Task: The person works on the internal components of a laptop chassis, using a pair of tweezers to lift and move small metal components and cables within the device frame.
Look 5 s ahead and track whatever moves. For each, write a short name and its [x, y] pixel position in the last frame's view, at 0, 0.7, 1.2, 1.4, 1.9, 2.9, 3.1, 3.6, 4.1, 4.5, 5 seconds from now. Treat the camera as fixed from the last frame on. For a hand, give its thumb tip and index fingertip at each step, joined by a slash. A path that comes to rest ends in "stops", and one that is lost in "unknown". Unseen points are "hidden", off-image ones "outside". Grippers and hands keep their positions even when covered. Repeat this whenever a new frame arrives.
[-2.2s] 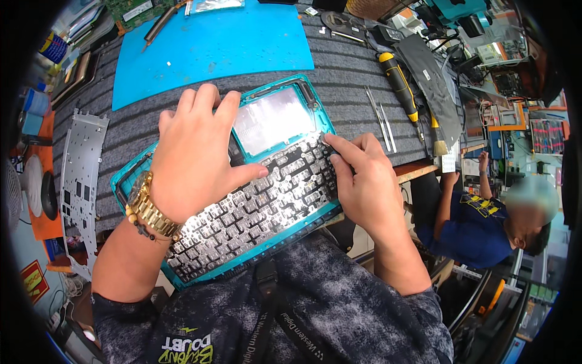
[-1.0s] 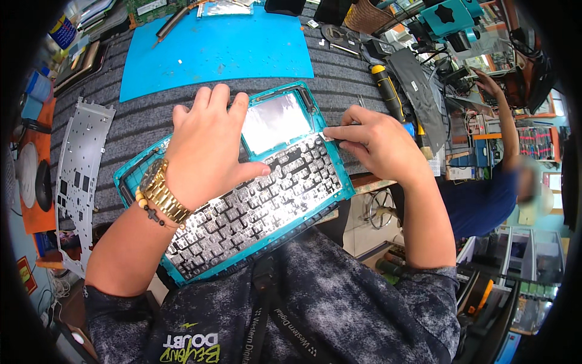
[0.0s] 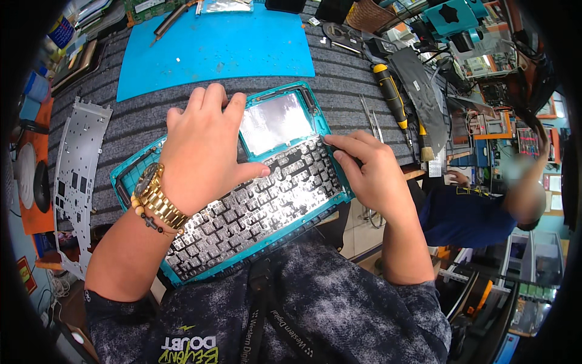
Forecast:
blue-handled cutters: hidden hidden [421, 149] [412, 109] [378, 111] [337, 136] [337, 137] [331, 136] [326, 139] [344, 126] [328, 53]
right hand: [339, 154]/[330, 138] [336, 155]/[330, 140] [344, 150]/[334, 142] [347, 140]/[334, 133] [356, 139]/[338, 132] [325, 137]/[329, 130] [326, 139]/[330, 131] [330, 142]/[329, 129] [323, 139]/[328, 132] [332, 134]/[334, 123] [311, 57]/[317, 56]

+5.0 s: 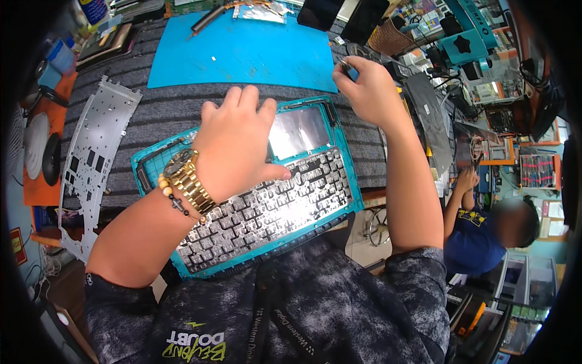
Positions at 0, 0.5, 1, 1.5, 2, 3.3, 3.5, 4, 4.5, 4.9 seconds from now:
blue-handled cutters: [351, 72] [334, 53] [334, 54] [341, 51] [329, 85] [333, 113] [333, 113] [345, 84] [345, 93] [341, 103]
left hand: [277, 173]/[271, 105] [281, 173]/[271, 109] [281, 174]/[271, 109] [281, 173]/[269, 111] [280, 178]/[275, 110] [284, 180]/[277, 117] stops
right hand: [336, 74]/[340, 74] [323, 66]/[327, 63] [322, 68]/[325, 64] [324, 61]/[330, 62] [321, 96]/[326, 90] [330, 118]/[314, 104] [331, 117]/[314, 102] [337, 90]/[323, 73] [335, 100]/[335, 87] [334, 109]/[328, 97]

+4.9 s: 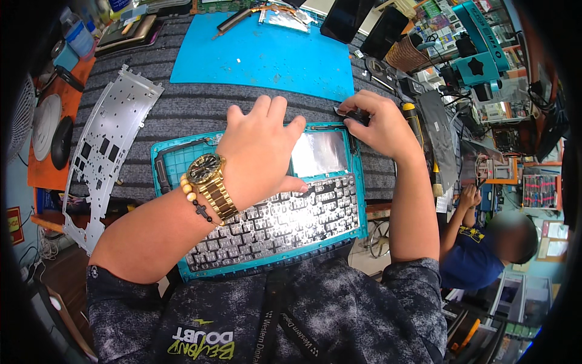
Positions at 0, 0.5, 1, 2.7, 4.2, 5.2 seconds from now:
teal laptop chassis with keyboard: [265, 201] [265, 202] [265, 202] [265, 203] [259, 186] [259, 186]
blue-handled cutters: [356, 116] [354, 113] [352, 113] [367, 73] [411, 140] [405, 141]
left hand: [297, 186]/[298, 123] [297, 186]/[298, 123] [297, 186]/[297, 123] [300, 187]/[298, 123] [57, 128]/[46, 129] [102, 98]/[96, 87]
right hand: [350, 121]/[345, 109] [348, 120]/[341, 101] [349, 121]/[340, 103] [352, 76]/[356, 72] [393, 132]/[387, 122] [388, 131]/[383, 124]

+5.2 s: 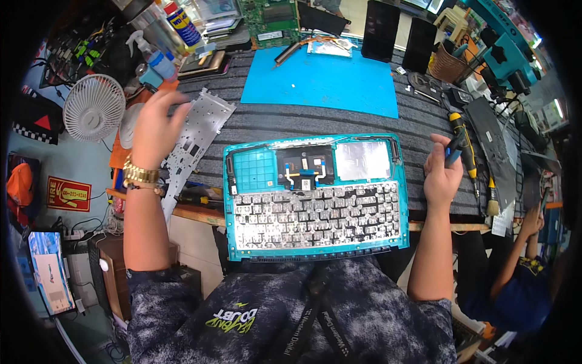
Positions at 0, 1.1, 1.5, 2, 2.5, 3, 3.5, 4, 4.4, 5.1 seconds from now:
left hand: [187, 110]/[182, 103] [339, 113]/[342, 112] [341, 109]/[341, 105] [337, 112]/[337, 110] [337, 112]/[340, 111] [343, 110]/[342, 106] [336, 120]/[340, 111] [335, 120]/[340, 111] [335, 120]/[338, 112] [339, 116]/[337, 110]

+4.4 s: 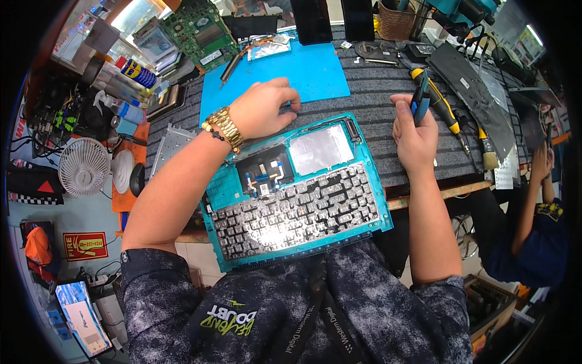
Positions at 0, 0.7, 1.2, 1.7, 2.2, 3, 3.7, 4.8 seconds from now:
blue-handled cutters: [420, 101] [421, 101] [419, 103] [419, 101] [428, 105] [433, 98] [427, 98] [427, 103]
slim dark vape device: [135, 140] [135, 140] [135, 140] [135, 140] [135, 140] [134, 129] [200, 333] hidden
left hand: [291, 117]/[292, 108] [295, 111]/[292, 106] [291, 106]/[288, 102] [268, 82]/[264, 80] [230, 107]/[225, 107] [142, 124]/[142, 134] [242, 330]/[258, 298] outside
right hand: [398, 101]/[391, 98] [398, 101]/[391, 98] [397, 102]/[391, 99] [397, 102]/[390, 100] [406, 102]/[399, 98] [413, 98]/[404, 96] [406, 99]/[399, 98] [409, 97]/[397, 98]

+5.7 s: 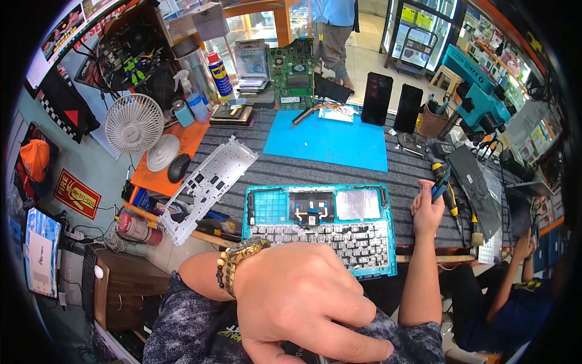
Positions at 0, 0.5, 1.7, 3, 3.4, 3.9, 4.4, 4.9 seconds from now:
blue-handled cutters: [440, 187] [441, 187] [440, 187] [442, 188] [446, 184] [423, 203] [388, 242] [392, 237]
slim dark vape device: [298, 351] [294, 351] [193, 122] [190, 129] stops
left hand: outside/[377, 354] outside/[370, 350] [201, 124]/[197, 127] [179, 174]/[168, 153] [182, 163]/[168, 146] [312, 191]/[312, 182] [314, 189]/[317, 180] [322, 189]/[339, 181]
right hand: [426, 183]/[419, 182] [427, 183]/[420, 182] [427, 183]/[420, 182] [429, 184]/[421, 183] [435, 186]/[430, 177] [421, 210]/[423, 184] [387, 245]/[378, 228] [388, 253]/[379, 237]

